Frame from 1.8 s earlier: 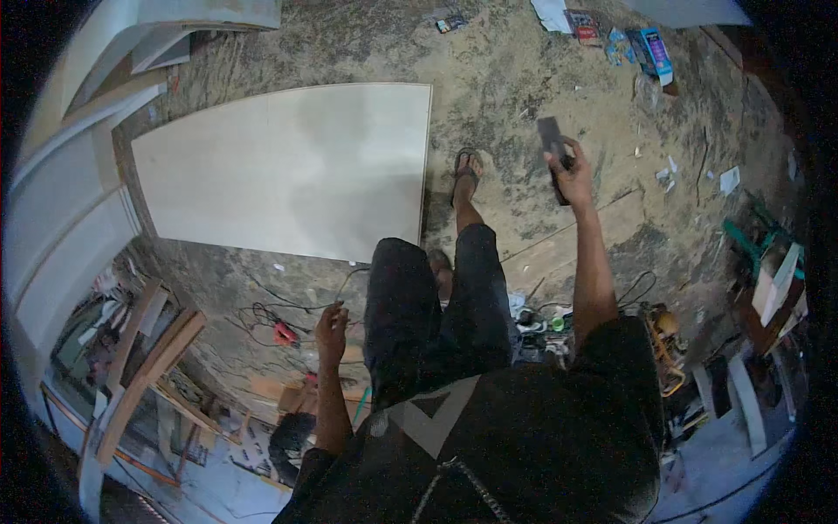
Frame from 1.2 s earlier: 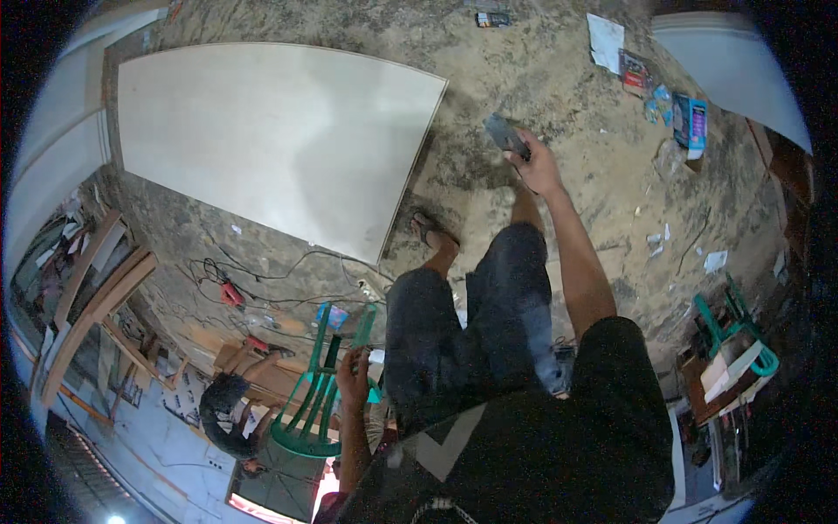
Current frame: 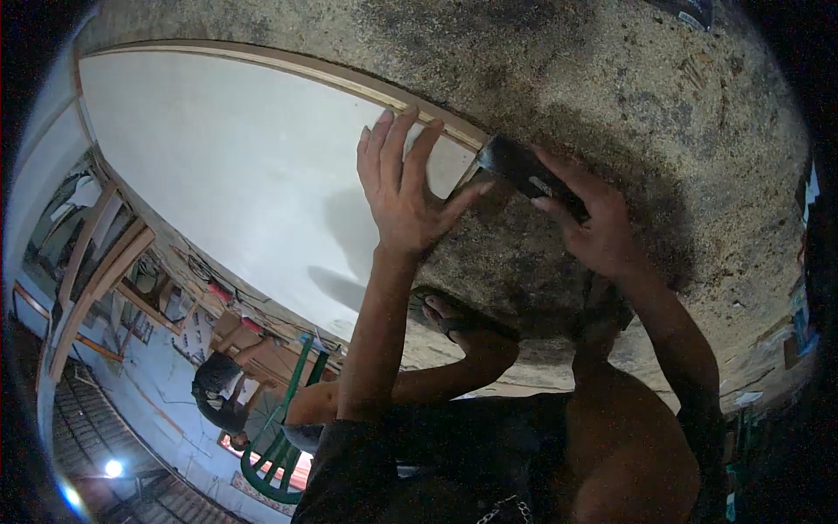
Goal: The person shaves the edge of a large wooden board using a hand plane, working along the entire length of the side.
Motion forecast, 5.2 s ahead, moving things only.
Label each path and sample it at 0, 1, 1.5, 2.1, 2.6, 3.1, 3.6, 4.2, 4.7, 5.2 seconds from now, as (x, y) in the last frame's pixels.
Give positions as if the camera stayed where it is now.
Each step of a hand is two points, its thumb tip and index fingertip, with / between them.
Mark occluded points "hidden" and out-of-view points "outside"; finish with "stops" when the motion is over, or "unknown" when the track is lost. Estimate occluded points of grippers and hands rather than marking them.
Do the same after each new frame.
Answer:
dark flat metal plane blade: (529, 176) (526, 168) (524, 162) (525, 162) (519, 155) (523, 155) (521, 152) (522, 135) (516, 141) (517, 163)
left hand: (485, 177)/(438, 120) (506, 177)/(432, 116) (494, 176)/(384, 115) (459, 197)/(367, 138) (454, 185)/(367, 136) (456, 187)/(370, 135) (454, 185)/(366, 134) (459, 187)/(371, 135) (451, 185)/(360, 136) (404, 172)/(338, 135)
right hand: (542, 202)/(539, 149) (544, 196)/(537, 137) (545, 191)/(533, 129) (532, 186)/(531, 126) (530, 180)/(526, 122) (527, 180)/(526, 124) (525, 176)/(522, 117) (526, 163)/(519, 111) (517, 168)/(517, 102) (510, 183)/(532, 127)

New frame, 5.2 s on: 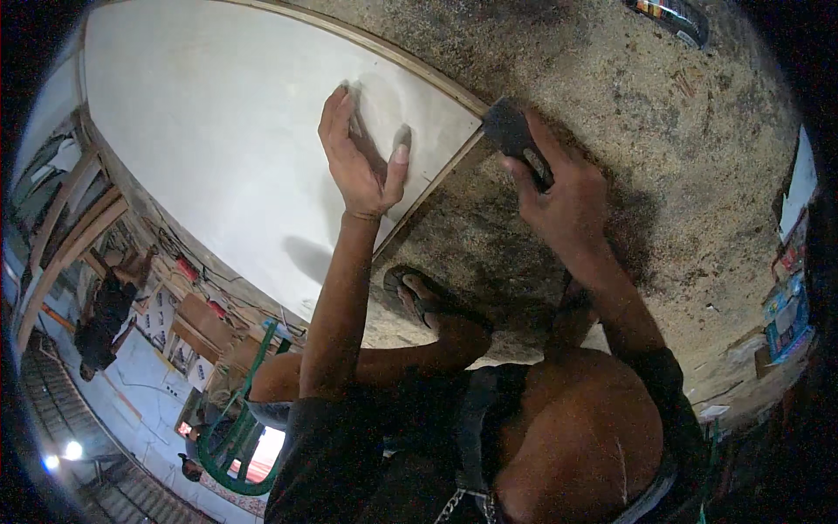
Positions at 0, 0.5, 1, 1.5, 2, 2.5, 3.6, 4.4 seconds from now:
dark flat metal plane blade: (516, 141) (516, 120) (506, 101) (512, 96) (510, 120) (512, 107) (491, 136) (480, 147)
left hand: (407, 135)/(349, 90) (405, 133)/(354, 86) (413, 131)/(353, 84) (422, 141)/(355, 85) (459, 162)/(406, 74) (461, 165)/(406, 78) (450, 161)/(399, 97) (441, 173)/(388, 108)
right hand: (507, 159)/(533, 112) (512, 139)/(518, 89) (516, 119)/(492, 73) (506, 119)/(492, 68) (498, 142)/(509, 86) (503, 128)/(510, 78) (483, 156)/(505, 114) (474, 177)/(501, 126)

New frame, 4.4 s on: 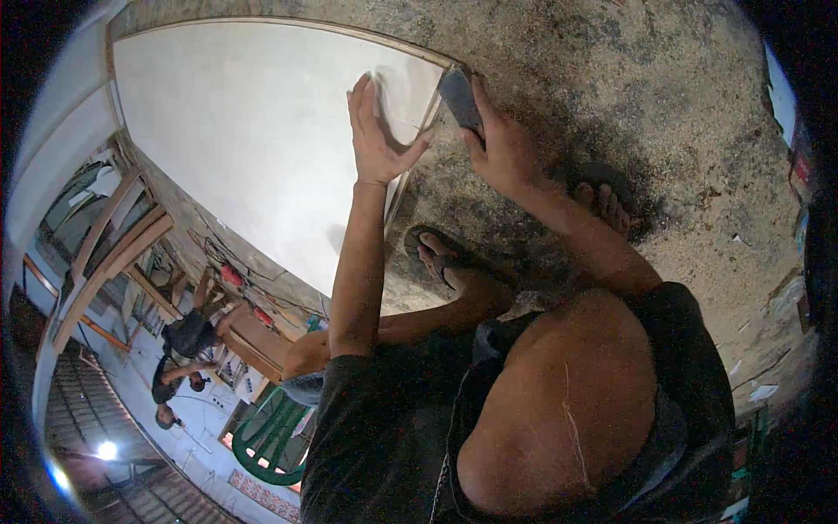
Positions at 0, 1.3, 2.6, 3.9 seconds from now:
dark flat metal plane blade: (462, 103) (467, 119) (450, 127) (462, 129)
left hand: (433, 129)/(375, 79) (380, 61)/(369, 24) (369, 52)/(367, 18) (366, 47)/(365, 16)
right hand: (462, 130)/(476, 83) (469, 137)/(463, 94) (450, 144)/(464, 114) (462, 150)/(474, 110)

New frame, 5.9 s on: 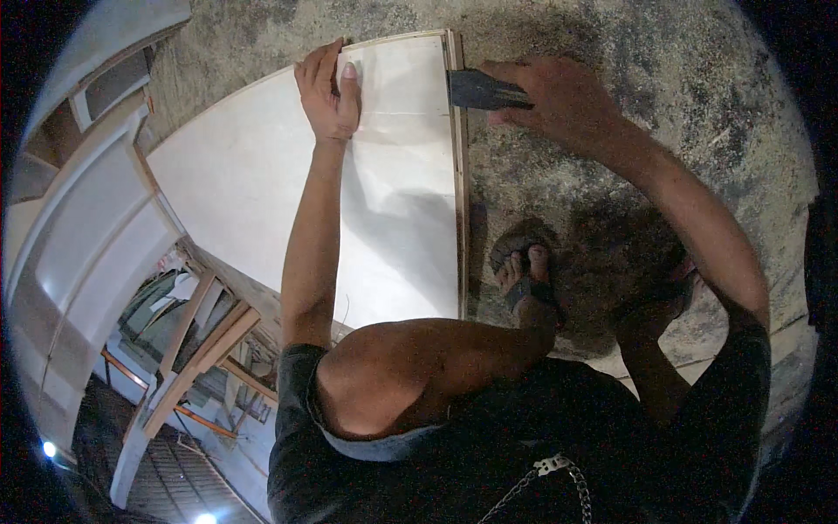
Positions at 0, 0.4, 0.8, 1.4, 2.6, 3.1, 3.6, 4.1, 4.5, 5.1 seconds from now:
dark flat metal plane blade: (488, 92) (488, 93) (488, 100) (481, 103) (475, 90) (479, 118) (481, 112) (481, 126) (479, 131) (470, 121)
left hand: (355, 64)/(343, 39) (353, 62)/(344, 38) (359, 60)/(344, 37) (363, 60)/(347, 37) (444, 27)/(420, 29) (445, 26)/(426, 26) (451, 19)/(432, 29) (448, 22)/(428, 35) stops
right hand: (501, 109)/(484, 57) (504, 87)/(521, 81) (506, 91)/(521, 95) (491, 105)/(512, 97) (479, 83)/(504, 75) (495, 120)/(520, 113) (496, 104)/(515, 101) (496, 131)/(514, 116) (493, 131)/(512, 120) (481, 108)/(505, 108)

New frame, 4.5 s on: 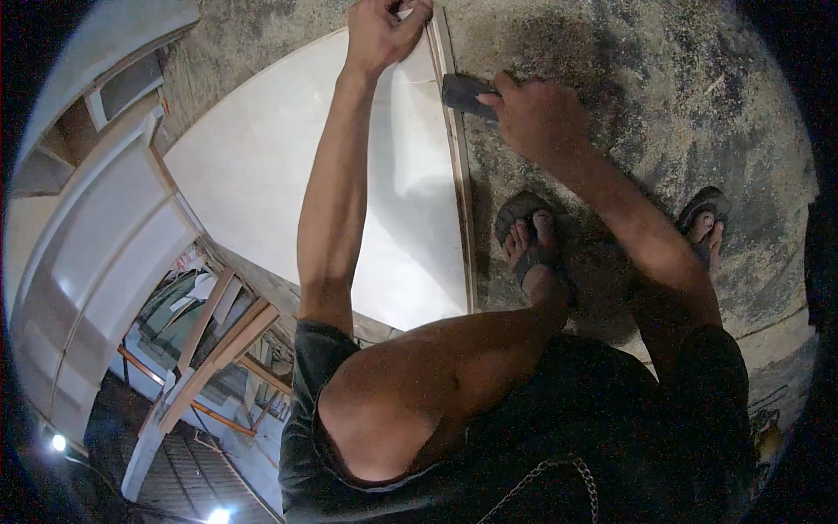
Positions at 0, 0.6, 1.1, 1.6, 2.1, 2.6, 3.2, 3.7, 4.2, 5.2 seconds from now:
dark flat metal plane blade: (471, 97) (464, 90) (467, 104) (479, 120) (471, 117) (470, 109) (481, 117) (474, 111) (480, 124) (473, 121)
left hand: (429, 1)/(415, 13) (429, 2)/(413, 17) (429, 3)/(408, 19) (429, 1)/(413, 20) (433, 2)/(414, 19) outside/(399, 17) (307, 43)/(331, 37) (313, 37)/(329, 33) (380, 29)/(373, 22) (386, 15)/(376, 27)
right hand: (484, 95)/(503, 85) (471, 76)/(497, 77) (486, 106)/(504, 97) (490, 121)/(508, 118) (487, 115)/(504, 108) (482, 103)/(497, 90) (477, 113)/(504, 96) (480, 112)/(506, 97) (487, 130)/(486, 109) (478, 116)/(500, 117)

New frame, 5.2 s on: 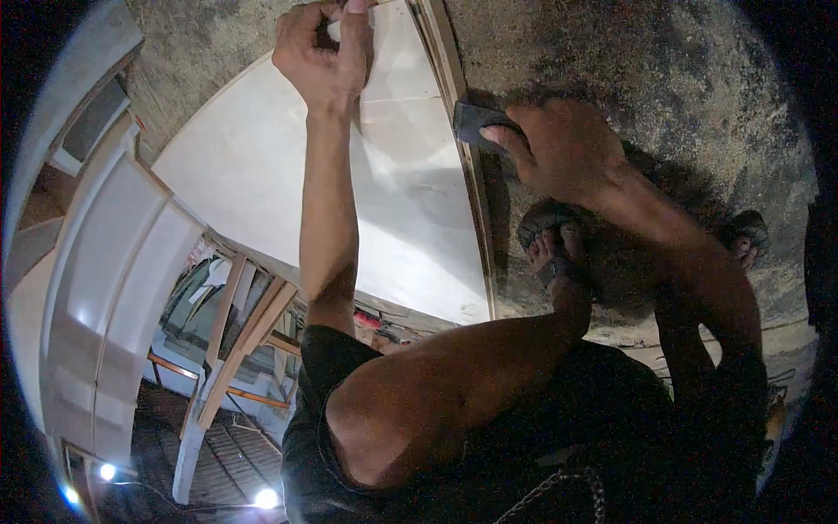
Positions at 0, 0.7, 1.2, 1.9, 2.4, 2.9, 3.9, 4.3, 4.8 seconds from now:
dark flat metal plane blade: (483, 128) (483, 150) (480, 152) (476, 146) (488, 171) (485, 175) (479, 173) (481, 191) (475, 191)
left hand: (348, 3)/(339, 19) outside/(324, 24) (320, 2)/(312, 30) (326, 1)/(317, 30) outside/(309, 29) outside/(305, 29) outside/(322, 29) outside/(312, 29) outside/(311, 21)
right hand: (489, 126)/(516, 118) (496, 156)/(518, 146) (492, 159)/(510, 147) (475, 142)/(500, 150) (499, 175)/(518, 169) (496, 180)/(514, 175) (484, 169)/(510, 180) (490, 195)/(506, 180) (476, 190)/(494, 192)

